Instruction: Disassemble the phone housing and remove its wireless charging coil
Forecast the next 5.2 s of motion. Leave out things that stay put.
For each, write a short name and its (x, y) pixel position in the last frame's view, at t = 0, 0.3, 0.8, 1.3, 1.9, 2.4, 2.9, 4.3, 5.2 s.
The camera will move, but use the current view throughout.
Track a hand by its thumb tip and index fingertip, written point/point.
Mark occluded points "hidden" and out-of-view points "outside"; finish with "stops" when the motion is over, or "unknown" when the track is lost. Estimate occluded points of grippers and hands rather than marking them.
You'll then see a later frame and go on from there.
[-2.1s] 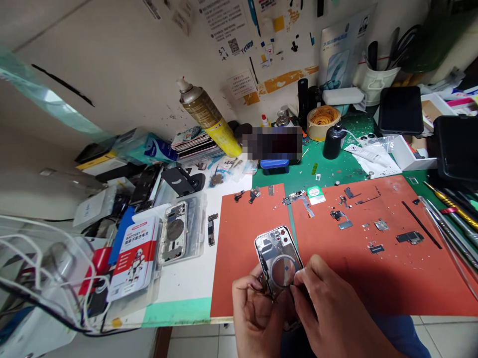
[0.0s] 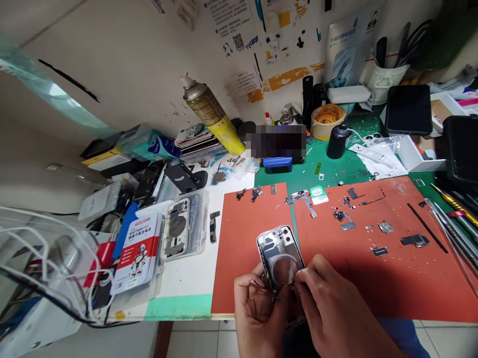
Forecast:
copper and black wireless charging coil: (262, 286) (263, 287) (268, 288) (271, 289) stops
left hand: (291, 281)/(260, 285) (289, 284)/(263, 290) (289, 286)/(268, 287) (288, 283)/(271, 279) stops
right hand: (308, 282)/(295, 287) (310, 284)/(298, 289) (305, 276)/(305, 293) (303, 277)/(305, 296) (307, 274)/(307, 293) (302, 277)/(301, 294) (303, 282)/(299, 295) (295, 288)/(289, 286) (302, 282)/(301, 295)

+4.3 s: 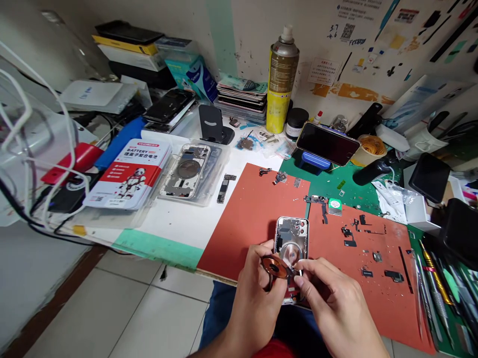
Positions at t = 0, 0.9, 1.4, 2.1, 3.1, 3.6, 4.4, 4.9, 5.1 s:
left hand: (287, 268)/(276, 257) (288, 267)/(276, 257) (291, 267)/(277, 260) (290, 268)/(276, 259) (290, 271)/(278, 254) (295, 265)/(278, 252) (295, 267)/(279, 251) (297, 264)/(280, 251) (296, 268)/(280, 254)
right hand: (299, 274)/(290, 270) (306, 271)/(298, 282) (305, 269)/(299, 284) (310, 270)/(303, 281) (312, 273)/(297, 276) (315, 275)/(296, 277) (312, 271)/(299, 276) (313, 279)/(296, 271) (312, 275)/(298, 273)

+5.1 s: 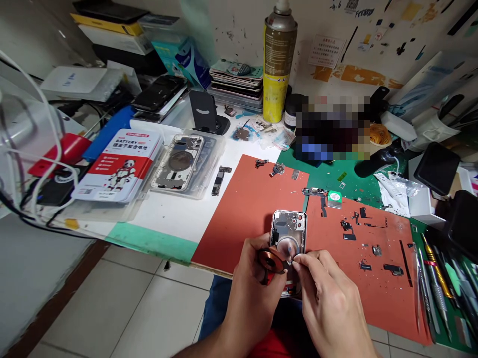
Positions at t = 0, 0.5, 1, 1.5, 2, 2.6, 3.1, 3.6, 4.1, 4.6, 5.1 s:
right hand: (308, 269)/(294, 267) (308, 269)/(291, 262) (307, 268)/(293, 256) (306, 268)/(294, 269) (305, 266)/(293, 268) (304, 263)/(292, 259) (311, 269)/(295, 262) (312, 267)/(298, 263) (312, 267)/(298, 265) (312, 265)/(301, 272) (317, 267)/(302, 269)

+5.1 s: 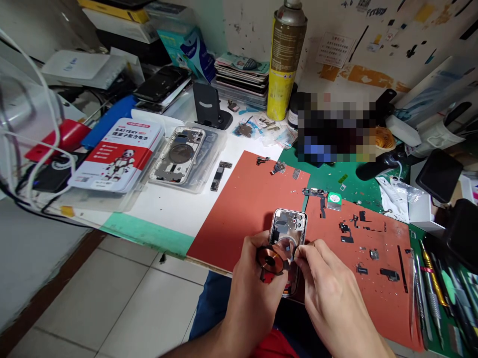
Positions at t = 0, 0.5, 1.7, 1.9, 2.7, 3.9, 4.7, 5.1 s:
silver phone housing: (286, 249) (286, 249) (285, 249) (288, 251) (287, 263) (293, 267) stops
copper and black wireless charging coil: (270, 260) (270, 260) (268, 259) (267, 258) (280, 263) (291, 273) stops
left hand: (285, 261)/(272, 244) (284, 263)/(271, 244) (287, 257)/(271, 242) (289, 259)/(270, 243) (299, 294)/(288, 268) (295, 281)/(290, 275) stops
right hand: (313, 268)/(298, 270) (314, 265)/(298, 267) (321, 260)/(311, 259) (303, 263)/(297, 252) (308, 289)/(304, 268) (312, 286)/(303, 294) (315, 287)/(302, 287) (315, 282)/(305, 288)

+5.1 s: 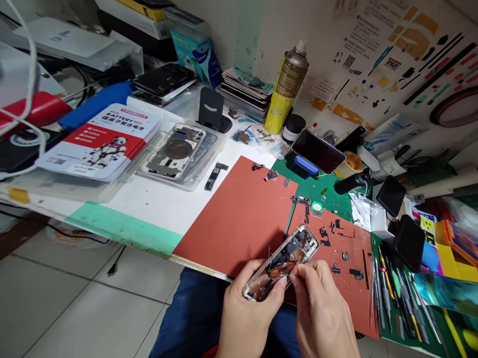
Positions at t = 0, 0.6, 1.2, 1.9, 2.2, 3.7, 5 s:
copper and black wireless charging coil: (280, 270) (281, 269) (281, 268) (276, 264) stops
left hand: (285, 276)/(280, 270) (285, 277)/(279, 270) (284, 277)/(278, 268) (282, 275)/(266, 260) (280, 273)/(263, 256) (285, 275)/(275, 257) (285, 274)/(275, 255)
right hand: (302, 276)/(292, 283) (299, 275)/(291, 281) (301, 276)/(290, 278) (301, 282)/(311, 265) (296, 274)/(293, 271) (299, 274)/(293, 272) (299, 277)/(293, 277)

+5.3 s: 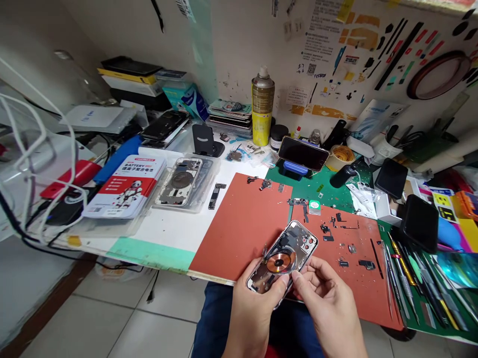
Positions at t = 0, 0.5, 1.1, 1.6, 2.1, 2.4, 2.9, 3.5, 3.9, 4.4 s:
silver phone housing: (282, 262) (282, 261) (286, 266) (291, 262) (296, 259) (288, 257) (290, 256) (285, 255) (292, 255) (293, 255)
copper and black wireless charging coil: (279, 263) (278, 261) (281, 261) (290, 258) (288, 254) (282, 253) (284, 250) (282, 250) (279, 252) (288, 251)
left hand: (288, 272)/(279, 258) (285, 272)/(277, 258) (245, 246)/(278, 240) (254, 269)/(280, 253) (278, 284)/(288, 262) (282, 292)/(286, 258) (286, 293)/(285, 258) (283, 292)/(281, 259) (287, 286)/(285, 255) (286, 276)/(285, 251)
right hand: (295, 270)/(295, 267) (295, 269)/(294, 271) (310, 266)/(314, 254) (295, 276)/(295, 269) (301, 260)/(296, 266) (288, 272)/(287, 257) (288, 268)/(290, 257) (284, 264)/(286, 248) (287, 261)/(289, 251) (289, 255)/(306, 240)

